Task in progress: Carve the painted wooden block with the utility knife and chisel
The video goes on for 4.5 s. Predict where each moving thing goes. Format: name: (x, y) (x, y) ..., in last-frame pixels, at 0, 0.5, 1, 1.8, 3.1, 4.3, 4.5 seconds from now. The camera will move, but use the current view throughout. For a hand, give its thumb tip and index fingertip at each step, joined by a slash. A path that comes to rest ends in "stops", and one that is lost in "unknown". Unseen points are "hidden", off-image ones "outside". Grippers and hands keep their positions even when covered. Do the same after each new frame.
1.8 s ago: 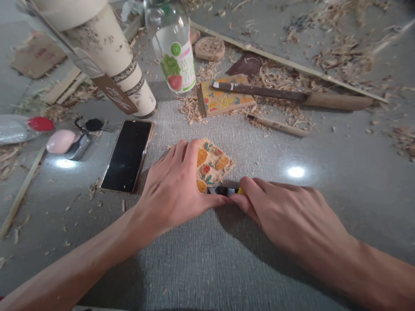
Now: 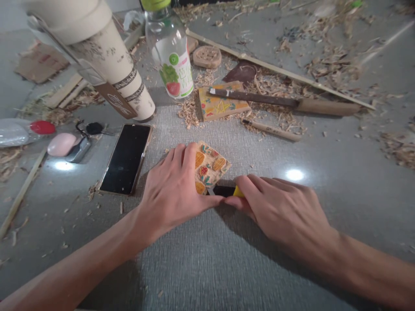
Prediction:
wooden block painted with orange fruit and red flowers: (202, 171) (202, 173) (203, 173) (201, 173) (193, 179) stops
yellow and black utility knife: (237, 191) (237, 192) (237, 191) (249, 179) (257, 178) (264, 159) (263, 159)
left hand: (223, 195)/(199, 151) (227, 196)/(200, 151) (225, 198)/(201, 152) (217, 197)/(201, 148) (171, 146)/(177, 143) (170, 143)/(170, 144) (168, 143)/(170, 144)
right hand: (231, 193)/(248, 200) (230, 196)/(248, 200) (231, 194)/(249, 199) (242, 184)/(259, 184) (251, 190)/(257, 182) (259, 158)/(267, 167) (259, 158)/(266, 168)

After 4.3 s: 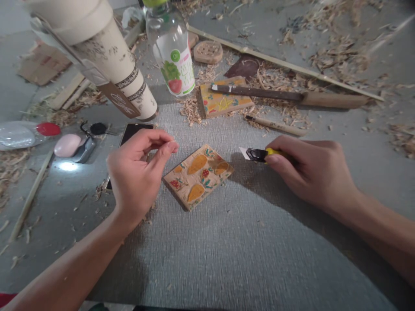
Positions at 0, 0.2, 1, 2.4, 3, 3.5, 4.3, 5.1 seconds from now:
wooden block painted with orange fruit and red flowers: (198, 176) (198, 176) (198, 176) (198, 176) (198, 176) (198, 176) (202, 173) (206, 171)
left hand: (174, 141)/(175, 142) (173, 141)/(174, 142) (167, 140)/(170, 145) (183, 152)/(193, 157) (192, 163)/(189, 184) (200, 168)/(205, 176) (217, 195)/(209, 188) (213, 189)/(211, 184)

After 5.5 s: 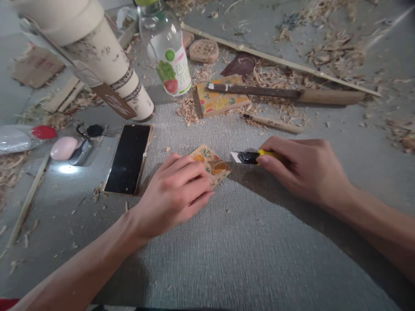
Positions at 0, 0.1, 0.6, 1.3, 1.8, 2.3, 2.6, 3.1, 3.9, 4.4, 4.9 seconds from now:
wooden block painted with orange fruit and red flowers: (207, 168) (207, 168) (208, 167) (195, 175) stops
left hand: (212, 187)/(206, 194) (211, 186)/(207, 194) (211, 182)/(208, 189) (157, 133)/(156, 133) (162, 138)/(162, 140) (173, 147)/(167, 148) (180, 150)/(178, 153) (210, 217)/(183, 224) (199, 176)/(204, 184) (199, 175)/(193, 172) (180, 159)/(181, 160)

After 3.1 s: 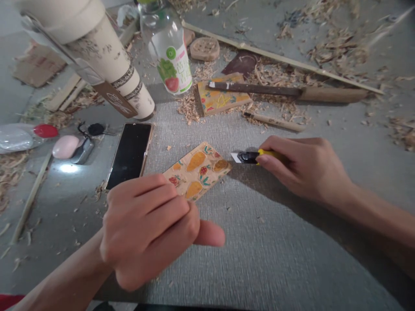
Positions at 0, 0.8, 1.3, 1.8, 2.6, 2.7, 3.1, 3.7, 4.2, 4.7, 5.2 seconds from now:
wooden block painted with orange fruit and red flowers: (196, 172) (196, 172) (196, 172) (196, 172) (195, 170) (196, 169) (206, 171) (225, 182) stops
left hand: (212, 215)/(184, 221) (200, 174)/(205, 182) (201, 173)/(194, 170) (181, 157)/(182, 158) (181, 172)/(187, 164) (180, 170)/(183, 169) (193, 170)/(196, 177) (175, 150)/(173, 156) (185, 158)/(183, 168) (186, 158)/(181, 172) (181, 157)/(181, 163)
right hand: (257, 155)/(263, 161) (257, 155)/(264, 162) (255, 156)/(263, 163) (255, 157)/(263, 163) (255, 156)/(263, 163) (255, 156)/(263, 162) (256, 156)/(262, 162) (252, 166)/(260, 162) stops

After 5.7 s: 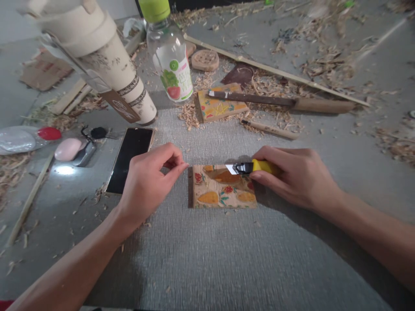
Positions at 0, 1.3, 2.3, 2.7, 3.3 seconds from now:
yellow and black utility knife: (256, 166) (256, 165) (257, 164) (259, 162) (266, 161)
left hand: (182, 162)/(179, 169) (206, 207)/(188, 221) (185, 169)/(193, 172) (186, 164)/(192, 168) (172, 145)/(191, 162)
right hand: (248, 171)/(256, 170) (248, 169)/(256, 170) (251, 169)/(256, 168) (253, 166)/(258, 166) (258, 163)/(264, 166)

